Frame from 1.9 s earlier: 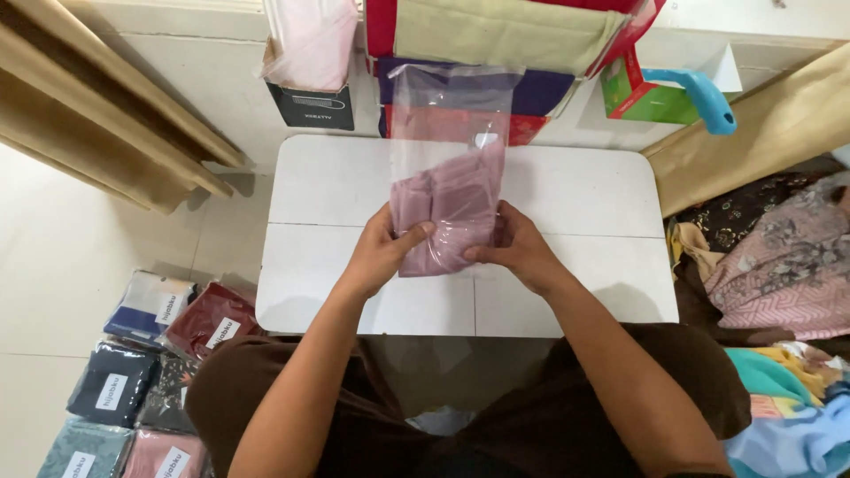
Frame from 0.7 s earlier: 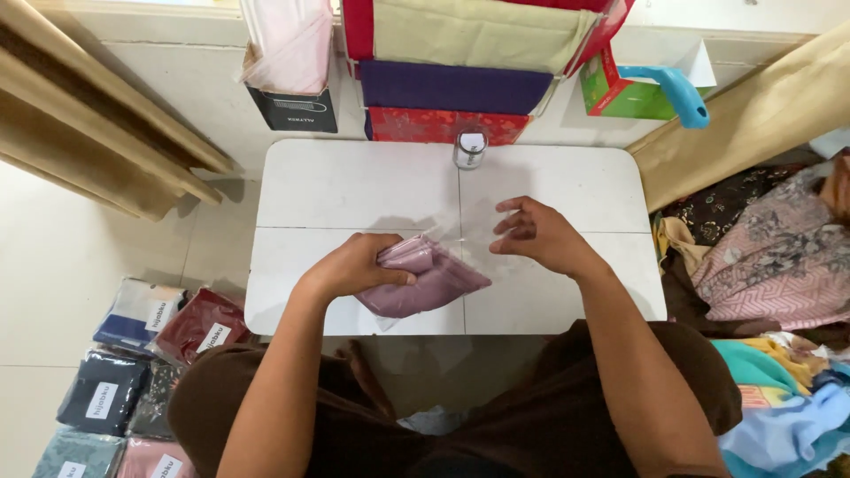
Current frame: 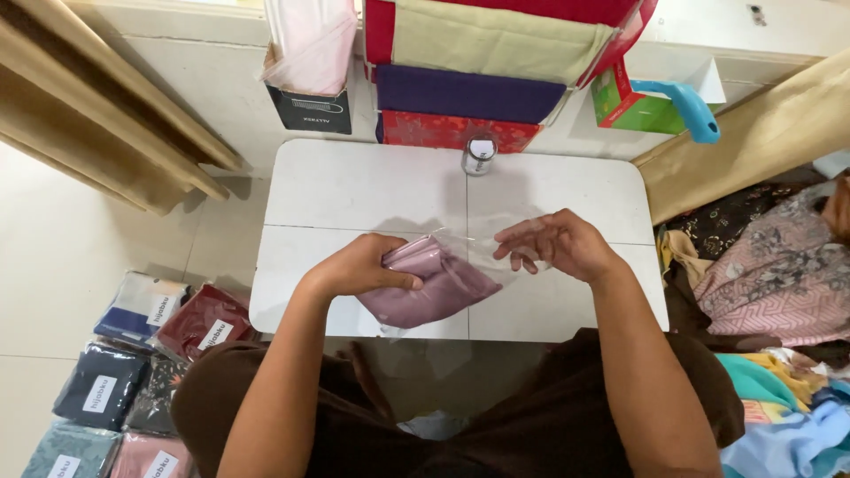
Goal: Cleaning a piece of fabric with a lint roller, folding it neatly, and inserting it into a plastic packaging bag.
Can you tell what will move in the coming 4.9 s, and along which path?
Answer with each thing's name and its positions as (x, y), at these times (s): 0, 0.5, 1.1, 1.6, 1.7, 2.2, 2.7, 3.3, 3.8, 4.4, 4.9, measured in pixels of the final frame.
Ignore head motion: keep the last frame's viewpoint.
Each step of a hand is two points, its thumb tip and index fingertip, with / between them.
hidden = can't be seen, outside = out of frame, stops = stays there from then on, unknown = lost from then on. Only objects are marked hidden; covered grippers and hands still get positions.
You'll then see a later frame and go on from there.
folded pink fabric in clear plastic bag: (433, 279) (433, 280) (432, 280) (435, 292) (436, 290) (439, 286) (445, 286) (456, 254) (473, 231) (466, 237) (469, 240)
left hand: (412, 289)/(412, 268) (414, 293)/(416, 269) (410, 289)/(412, 265) (417, 299)/(420, 277) (418, 296)/(419, 272) (424, 294)/(427, 270) (434, 296)/(435, 277) (406, 223)/(413, 196) (445, 256)/(431, 221) (445, 259)/(430, 216) (442, 267)/(433, 227)
right hand: (550, 219)/(501, 235) (516, 254)/(504, 240) (524, 235)/(487, 245) (500, 237)/(469, 259) (504, 226)/(472, 249) (472, 261)/(463, 254) (469, 275)/(461, 252) (488, 239)/(489, 233) (525, 219)/(527, 229) (506, 240)/(501, 221) (514, 226)/(512, 228)

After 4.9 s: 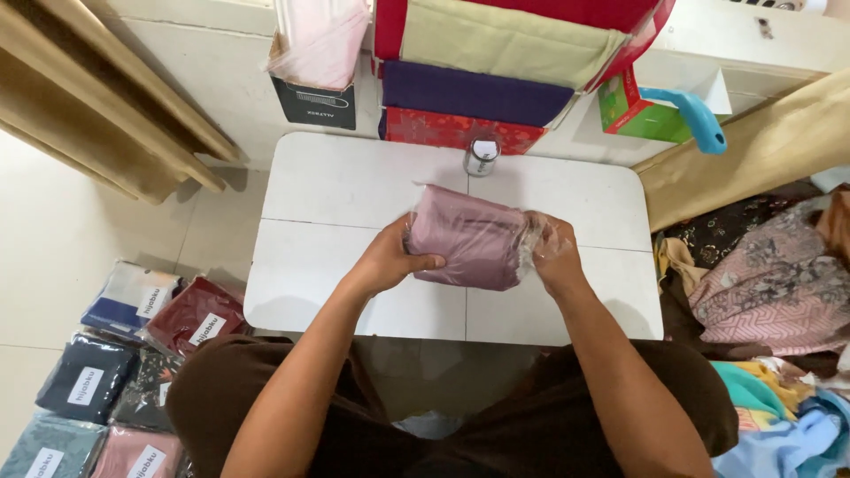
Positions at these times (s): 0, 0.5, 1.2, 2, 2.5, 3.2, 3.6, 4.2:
left hand: (443, 266)/(434, 225) (445, 260)/(437, 215) (444, 262)/(426, 222) (455, 273)/(444, 232) (454, 272)/(444, 228) (462, 280)/(452, 235) (461, 266)/(448, 233) (452, 266)/(444, 224)
right hand: (516, 227)/(513, 228) (510, 255)/(510, 247) (517, 247)/(504, 236) (537, 223)/(509, 223) (539, 223)/(512, 227) (544, 218)/(512, 228) (542, 225)/(510, 229) (532, 244)/(511, 241)

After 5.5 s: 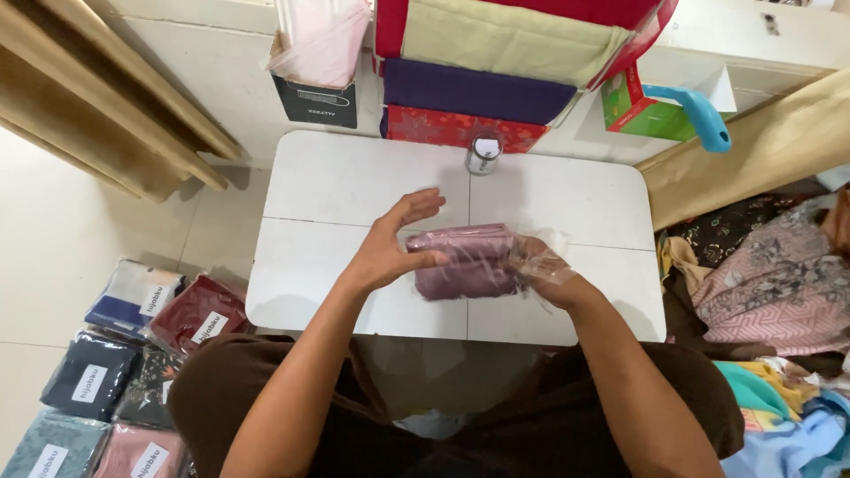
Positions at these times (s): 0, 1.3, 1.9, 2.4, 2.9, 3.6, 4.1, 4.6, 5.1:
folded pink fabric in clear plastic bag: (469, 262) (473, 274) (464, 257) (474, 236) (466, 238) (450, 237) (446, 251) (455, 259) (464, 260)
left hand: (451, 265)/(439, 193) (462, 253)/(458, 250) (455, 263)/(446, 244) (466, 266)/(451, 221) (445, 233)/(438, 237) (441, 222)/(426, 215) (441, 235)/(428, 228) (450, 256)/(449, 245) (451, 251)/(449, 229)
right hand: (504, 273)/(492, 263) (481, 296)/(476, 275) (608, 208)/(601, 180) (479, 254)/(493, 230) (479, 267)/(485, 244) (473, 269)/(478, 251) (476, 292)/(466, 273) (481, 265)/(475, 237) (489, 254)/(486, 238)

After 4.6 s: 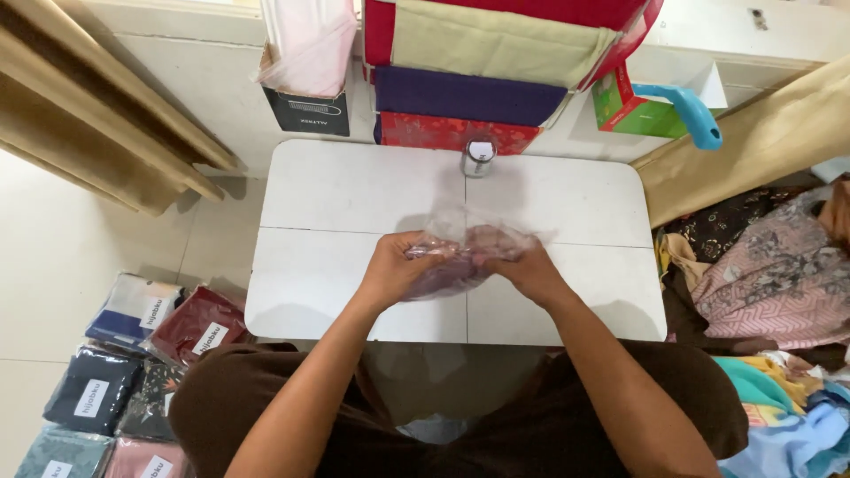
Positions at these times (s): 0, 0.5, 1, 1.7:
folded pink fabric in clear plastic bag: (452, 263) (461, 263) (440, 221) (436, 242)
left hand: (446, 260)/(445, 249) (447, 255)/(446, 233) (423, 237)/(434, 227) (461, 296)/(448, 235)
right hand: (478, 268)/(471, 240) (486, 256)/(482, 241) (559, 204)/(582, 209) (549, 216)/(546, 206)

